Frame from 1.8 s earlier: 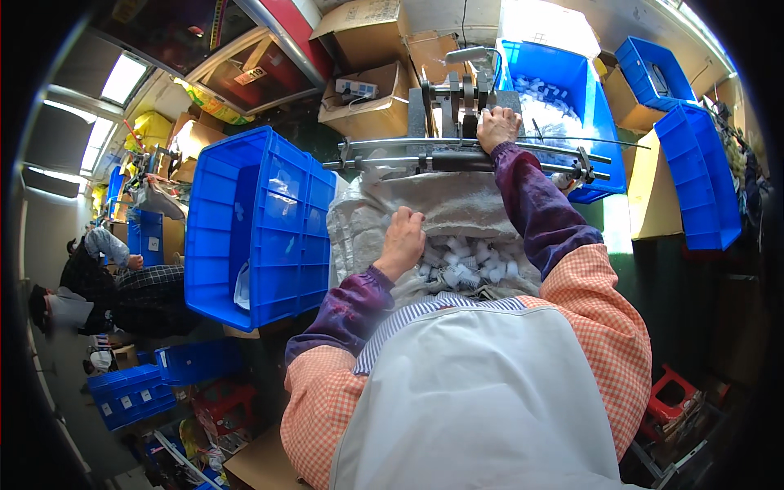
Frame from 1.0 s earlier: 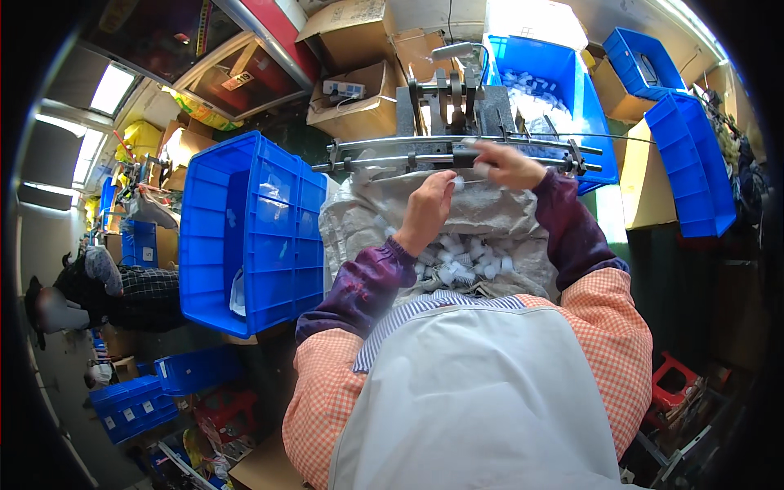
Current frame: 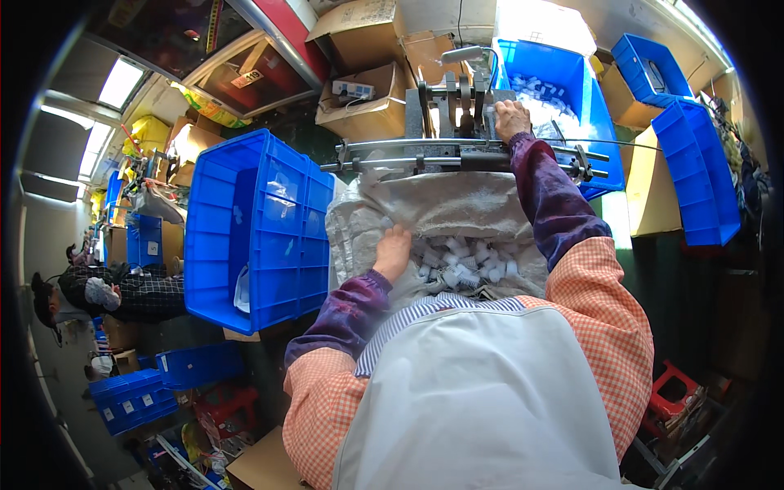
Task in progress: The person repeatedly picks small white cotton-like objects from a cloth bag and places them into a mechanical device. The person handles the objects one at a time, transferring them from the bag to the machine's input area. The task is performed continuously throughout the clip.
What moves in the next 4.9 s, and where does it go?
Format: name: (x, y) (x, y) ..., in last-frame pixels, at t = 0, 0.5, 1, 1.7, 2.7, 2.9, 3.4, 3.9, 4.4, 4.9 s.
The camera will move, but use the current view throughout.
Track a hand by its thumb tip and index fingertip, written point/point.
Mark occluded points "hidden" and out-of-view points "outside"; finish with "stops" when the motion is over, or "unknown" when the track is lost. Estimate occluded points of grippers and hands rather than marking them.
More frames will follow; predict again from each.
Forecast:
small white plastic piece: (492, 111) (491, 113) (491, 113) (487, 113) (553, 97) hidden hidden hidden hidden hidden
small white plastic piece: hidden hidden hidden hidden (466, 195) (475, 180) (476, 152) (477, 130) (477, 113) (508, 115)
left hand: (403, 244)/(405, 239) (404, 244)/(405, 239) (404, 244)/(404, 239) (410, 227)/(411, 215) (459, 197)/(458, 185) (470, 184)/(467, 171) (399, 247)/(394, 235) (399, 230)/(387, 215) (393, 210)/(394, 206) (403, 204)/(403, 197)
right hand: (496, 114)/(497, 109) (495, 114)/(496, 109) (494, 114)/(495, 110) (496, 123)/(501, 116) (543, 106)/(546, 104) (500, 158)/(491, 145) (497, 115)/(496, 111) (496, 115)/(500, 109) (476, 121)/(481, 115) (507, 121)/(509, 113)

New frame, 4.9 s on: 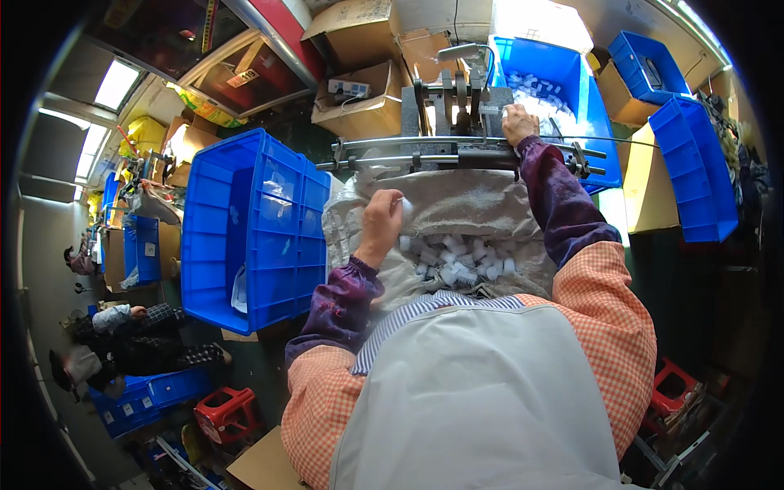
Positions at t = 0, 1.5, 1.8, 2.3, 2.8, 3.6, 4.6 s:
small white plastic piece: (405, 206) (485, 108) (488, 111) (479, 111) (533, 87) hidden hidden
small white plastic piece: hidden hidden hidden hidden (428, 207) (490, 111) (486, 111)
left hand: (399, 202)/(399, 196) (413, 225)/(408, 219) (410, 217)/(407, 211) (437, 216)/(438, 209) (463, 223)/(469, 217) (463, 271)/(458, 252) (428, 239)/(427, 234)
right hand: (503, 118)/(505, 111) (487, 111)/(487, 107) (498, 118)/(503, 112) (476, 120)/(480, 113) (533, 99)/(538, 88) (495, 115)/(492, 110) (499, 117)/(503, 110)

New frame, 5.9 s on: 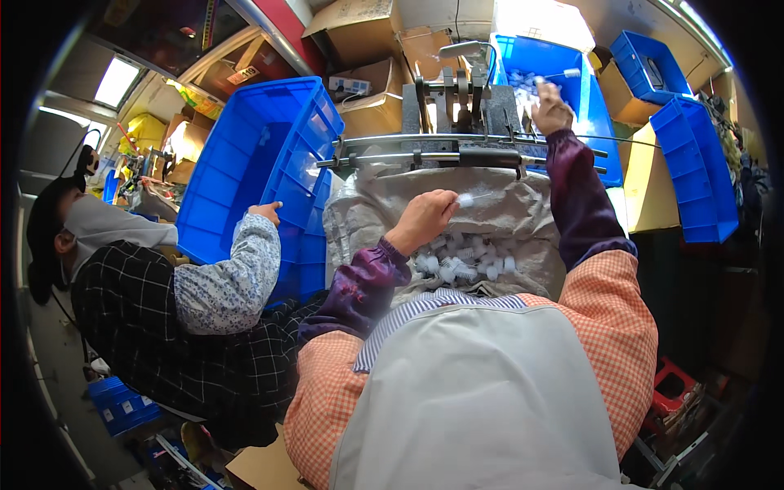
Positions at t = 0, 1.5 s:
small white plastic piece: (464, 200) (486, 108)
left hand: (457, 205)/(456, 199) (445, 286)/(449, 277)
right hand: (528, 101)/(535, 85) (493, 120)/(499, 112)

